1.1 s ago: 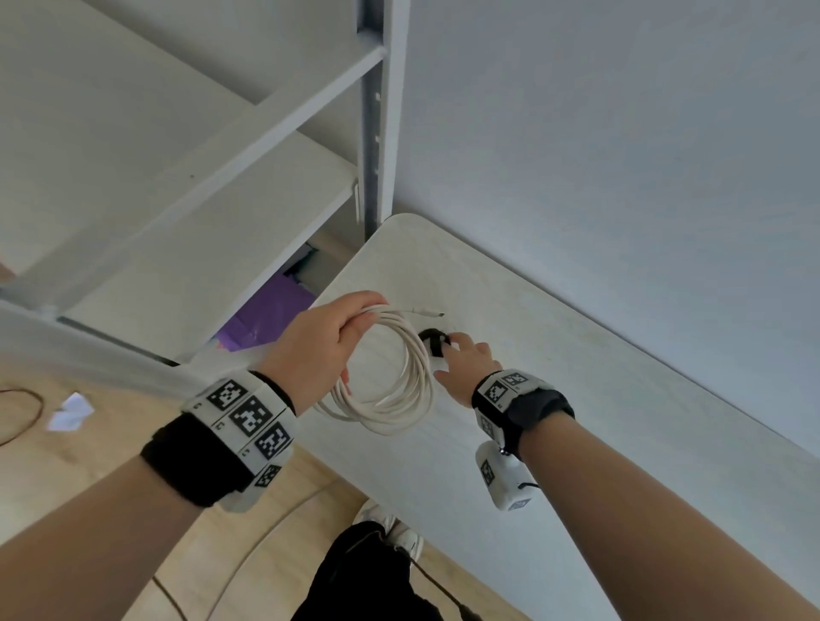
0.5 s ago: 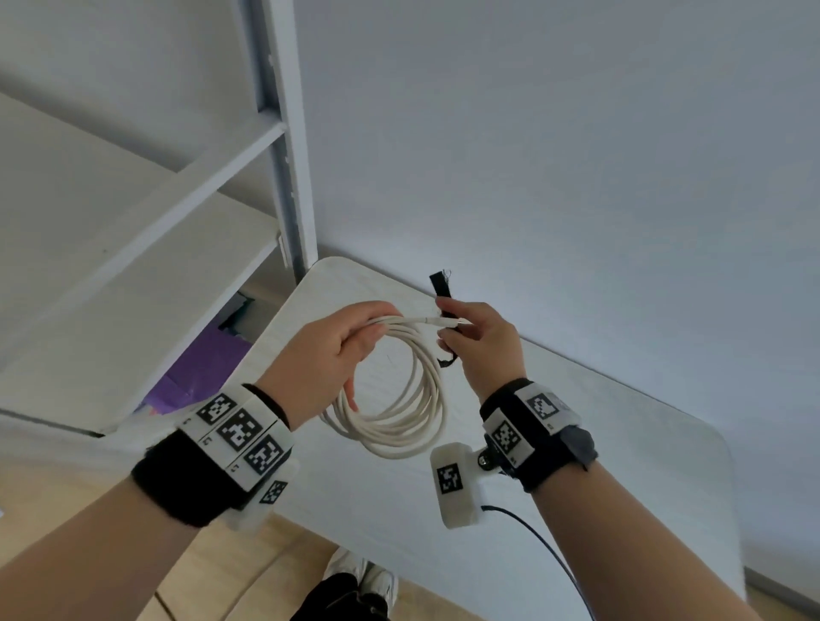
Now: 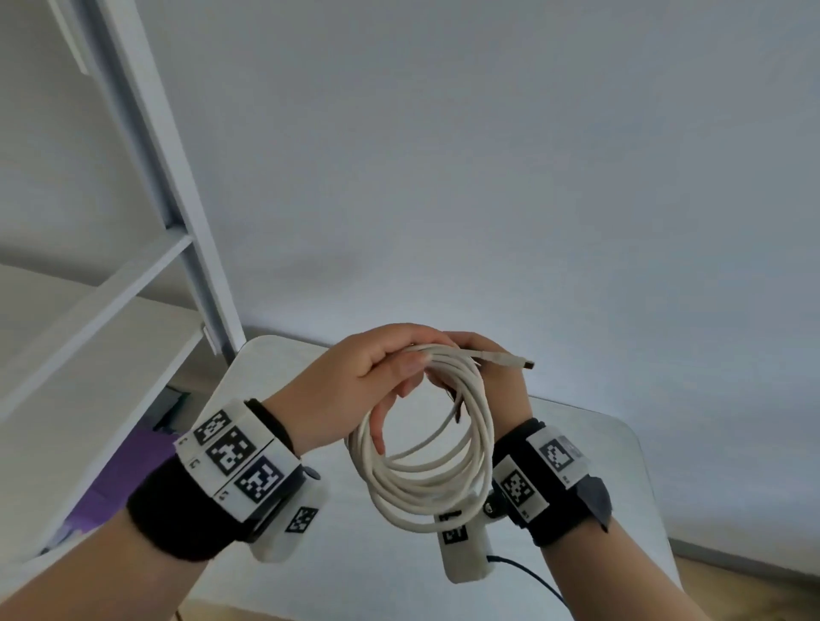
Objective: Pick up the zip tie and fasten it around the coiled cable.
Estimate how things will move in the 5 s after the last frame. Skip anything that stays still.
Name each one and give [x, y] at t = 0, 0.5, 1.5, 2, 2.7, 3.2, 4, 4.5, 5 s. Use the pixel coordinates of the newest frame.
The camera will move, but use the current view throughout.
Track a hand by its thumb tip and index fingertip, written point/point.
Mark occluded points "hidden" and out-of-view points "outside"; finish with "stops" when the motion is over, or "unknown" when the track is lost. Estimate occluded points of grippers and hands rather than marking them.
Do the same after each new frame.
coiled white cable: [423, 439] [509, 472] [492, 433] [496, 432] [477, 438] [468, 442] [470, 435] [471, 435] [476, 461]
black strap cable tie: [457, 406] [519, 332] [519, 377] [513, 381] [498, 373] [494, 378] [493, 365] [487, 372] [498, 387]
left hand: [425, 350]/[461, 352] [531, 373]/[575, 380] [509, 347]/[499, 288] [491, 349]/[513, 351] [485, 348]/[498, 352] [480, 355]/[496, 360] [484, 345]/[494, 351] [473, 346]/[489, 348] [486, 365]/[500, 373]
right hand: [428, 357]/[424, 345] [520, 345]/[520, 358] [527, 380]/[530, 375] [561, 409]/[595, 361] [526, 457]/[499, 416] [508, 454]/[493, 383] [527, 385]/[509, 354] [511, 401]/[507, 396] [533, 368]/[518, 367]

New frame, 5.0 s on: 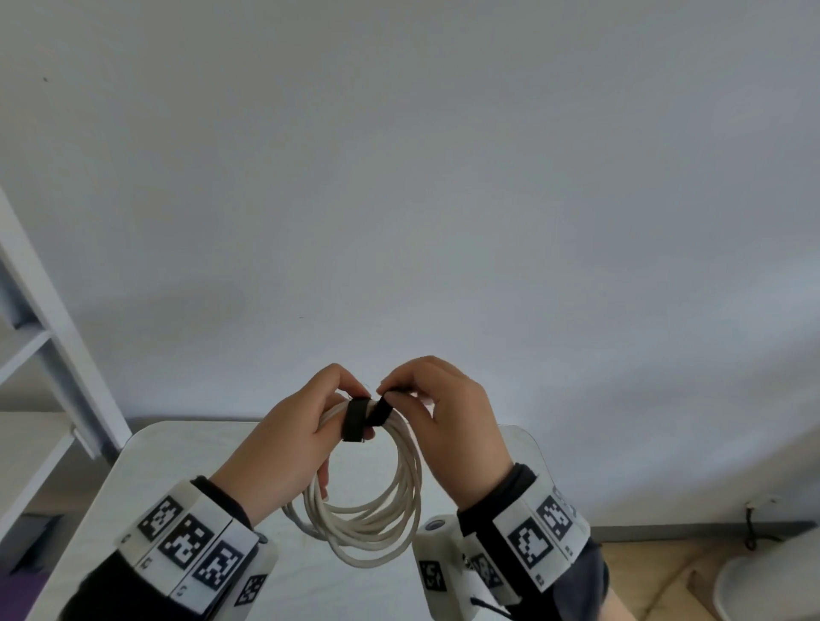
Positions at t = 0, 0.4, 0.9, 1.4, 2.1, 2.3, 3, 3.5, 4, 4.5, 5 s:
coiled white cable: [356, 487] [354, 492] [361, 499] [363, 502] [367, 484] [362, 476] [354, 451] [365, 460] [370, 474] [358, 478] [345, 503]
black strap cable tie: [366, 416] [368, 416] [376, 419] [374, 429] [371, 412] [364, 403] [364, 385] [369, 383] [375, 395] [369, 407] [356, 448]
left hand: [356, 400]/[366, 404] [353, 402]/[363, 412] [359, 408]/[372, 417] [352, 420]/[375, 416] [356, 398]/[382, 396] [357, 390]/[372, 388] [354, 364]/[359, 362] [354, 371]/[369, 382] [359, 384]/[370, 404] [374, 411]/[370, 412] [360, 455]/[356, 449]
right hand: [390, 394]/[379, 396] [390, 386]/[382, 389] [389, 382]/[383, 387] [375, 403]/[376, 400] [376, 381]/[377, 426] [391, 368]/[387, 402] [365, 401]/[374, 408] [378, 402]/[388, 411] [357, 402]/[372, 375] [362, 419]/[374, 410] [361, 462]/[362, 451]

